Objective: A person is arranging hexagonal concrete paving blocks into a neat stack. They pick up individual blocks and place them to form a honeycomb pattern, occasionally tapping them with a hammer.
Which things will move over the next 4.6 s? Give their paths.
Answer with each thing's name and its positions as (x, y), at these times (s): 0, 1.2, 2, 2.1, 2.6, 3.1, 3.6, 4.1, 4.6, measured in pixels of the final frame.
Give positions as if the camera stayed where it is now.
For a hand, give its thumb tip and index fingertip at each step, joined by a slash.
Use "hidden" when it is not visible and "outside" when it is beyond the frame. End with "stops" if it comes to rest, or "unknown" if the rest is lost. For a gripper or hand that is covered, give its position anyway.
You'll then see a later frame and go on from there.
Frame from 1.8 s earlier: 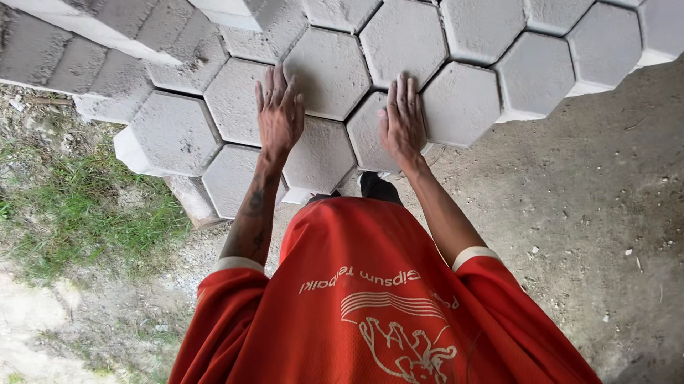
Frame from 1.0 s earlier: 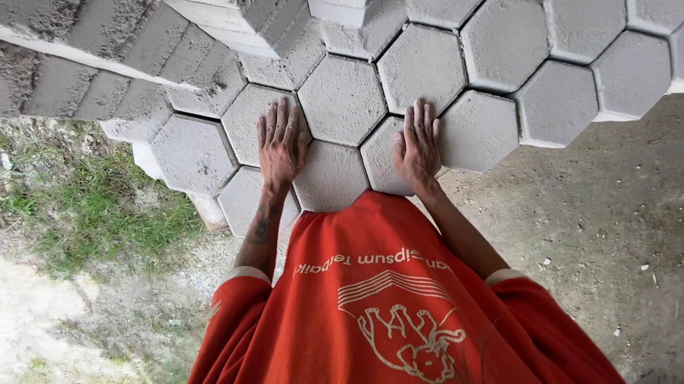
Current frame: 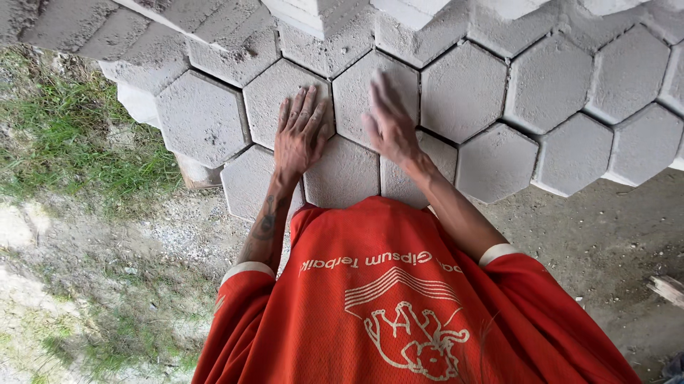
left hand: (324, 125)/(324, 98) (297, 117)/(290, 91) (297, 117)/(290, 90) (299, 115)/(292, 92) (332, 95)/(313, 62) (277, 150)/(252, 126) (279, 151)/(252, 127) (280, 153)/(256, 133) (281, 159)/(260, 145)
right hand: (365, 111)/(373, 79) (344, 49)/(354, 12) (323, 86)/(313, 61) (350, 71)/(346, 43) (372, 95)/(380, 66) (358, 99)/(378, 67) (339, 141)/(351, 106) (335, 170)/(335, 143) (340, 170)/(346, 142)

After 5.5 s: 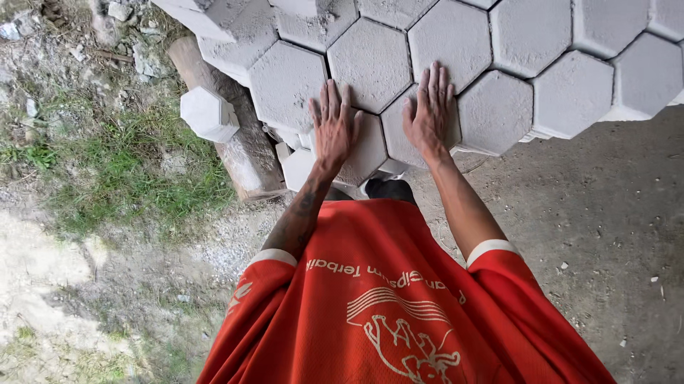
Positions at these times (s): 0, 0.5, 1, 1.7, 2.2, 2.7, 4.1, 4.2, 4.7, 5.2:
left hand: (361, 113)/(346, 86) (358, 111)/(347, 81) (355, 102)/(347, 72) (342, 94)/(334, 70) (336, 101)/(333, 73) (342, 96)/(333, 74) (291, 106)/(268, 81) (274, 106)/(237, 87) (291, 108)/(259, 81) (387, 104)/(375, 70)
right hand: (407, 100)/(427, 69) (408, 98)/(426, 66) (405, 87)/(423, 53) (394, 9)/outside (389, 56)/(399, 22) (390, 65)/(395, 36) (355, 108)/(363, 82) (353, 107)/(362, 83) (351, 110)/(361, 82) (419, 100)/(426, 73)

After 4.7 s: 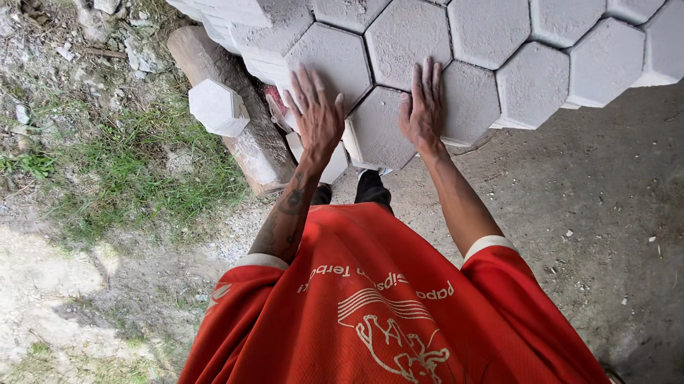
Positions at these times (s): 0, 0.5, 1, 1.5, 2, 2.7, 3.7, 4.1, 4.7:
left hand: (343, 96)/(311, 70) (437, 86)/(427, 52) (424, 40)/(398, 7) (350, 38)/(311, 25) (312, 108)/(289, 83) (252, 123)/(227, 103) (279, 134)/(267, 114) (300, 159)/(291, 136) (341, 162)/(336, 138)
right hand: (406, 94)/(417, 65) (472, 80)/(482, 52) (470, 75)/(482, 49) (468, 74)/(480, 47) (397, 75)/(421, 48) (281, 18)/outside (305, 105)/(312, 69) (336, 144)/(340, 113) (398, 122)/(421, 101)

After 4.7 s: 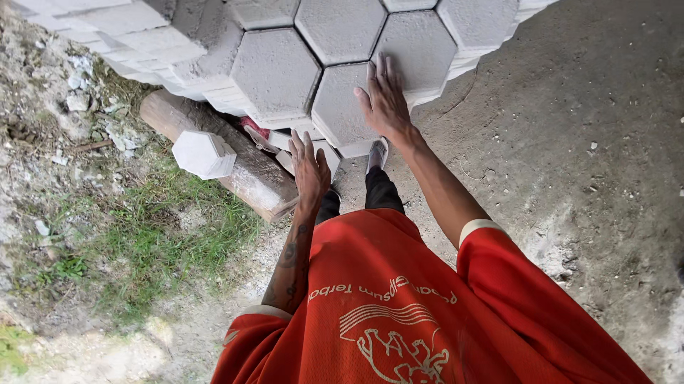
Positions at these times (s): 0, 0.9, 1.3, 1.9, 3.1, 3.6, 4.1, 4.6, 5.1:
left hand: (320, 153)/(306, 132) (537, 131)/(515, 105) (603, 105)/(580, 89) outside outside outside outside outside outside
right hand: (356, 92)/(369, 64) (544, 135)/(534, 131) (651, 108)/(626, 110) outside outside outside outside outside outside

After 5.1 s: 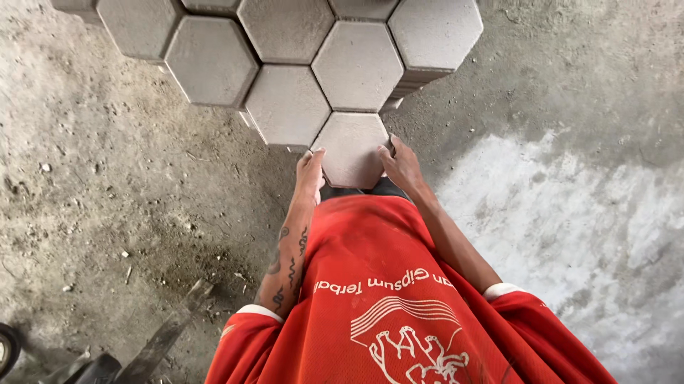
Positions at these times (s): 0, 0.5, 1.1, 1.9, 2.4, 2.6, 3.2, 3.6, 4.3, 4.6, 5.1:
hexagonal concrete paving block: (352, 150) (351, 149) (364, 163) (377, 38) (377, 33) (377, 35) (376, 36) (382, 34) (374, 37) (375, 27) (377, 34)
left hand: (324, 151)/(321, 162) (326, 151)/(323, 157) (334, 161)/(331, 168) (350, 30)/(343, 47) (339, 29)/(344, 34) (337, 32)/(331, 22) (337, 31)/(329, 17) (335, 29)/(328, 16) (329, 38)/(324, 34) (403, 73)/(407, 42) (322, 38)/(313, 18)
right hand: (378, 148)/(389, 138) (375, 147)/(385, 139) (387, 159)/(391, 167) (420, 21)/(417, 29) (419, 18)/(420, 35) (419, 19)/(421, 36) (415, 22)/(414, 33) (371, 66)/(371, 35) (398, 18)/(406, 7) (424, 29)/(421, 18) (363, 95)/(363, 59)

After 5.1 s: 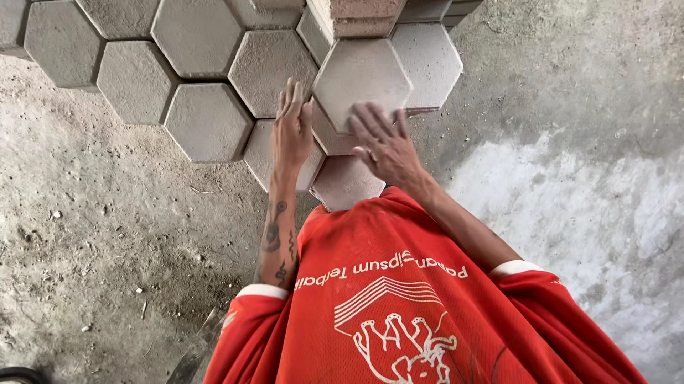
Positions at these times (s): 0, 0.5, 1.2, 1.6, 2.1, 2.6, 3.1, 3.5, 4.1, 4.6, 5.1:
hexagonal concrete paving block: (347, 182) (347, 182) (347, 182) (347, 182) (345, 186) (348, 200) (346, 203) (356, 212) (373, 114) (372, 96) (369, 80)
left hand: (309, 104)/(300, 84) (329, 118)/(298, 92) (359, 103)/(348, 96) (312, 168)/(313, 158) (327, 207)/(321, 206) (326, 207)/(325, 205) (327, 206)/(316, 204) (337, 218)/(324, 206) (327, 100)/(329, 114) (366, 163)/(318, 92) (361, 147)/(318, 74)
right hand: (354, 148)/(350, 117) (404, 115)/(416, 90) (388, 108)/(388, 84) (411, 140)/(412, 124) (376, 169)/(377, 165) (375, 204)/(379, 200) (361, 185)/(367, 179) (390, 215)/(396, 198) (414, 103)/(417, 91) (382, 168)/(426, 92) (384, 144)/(421, 79)

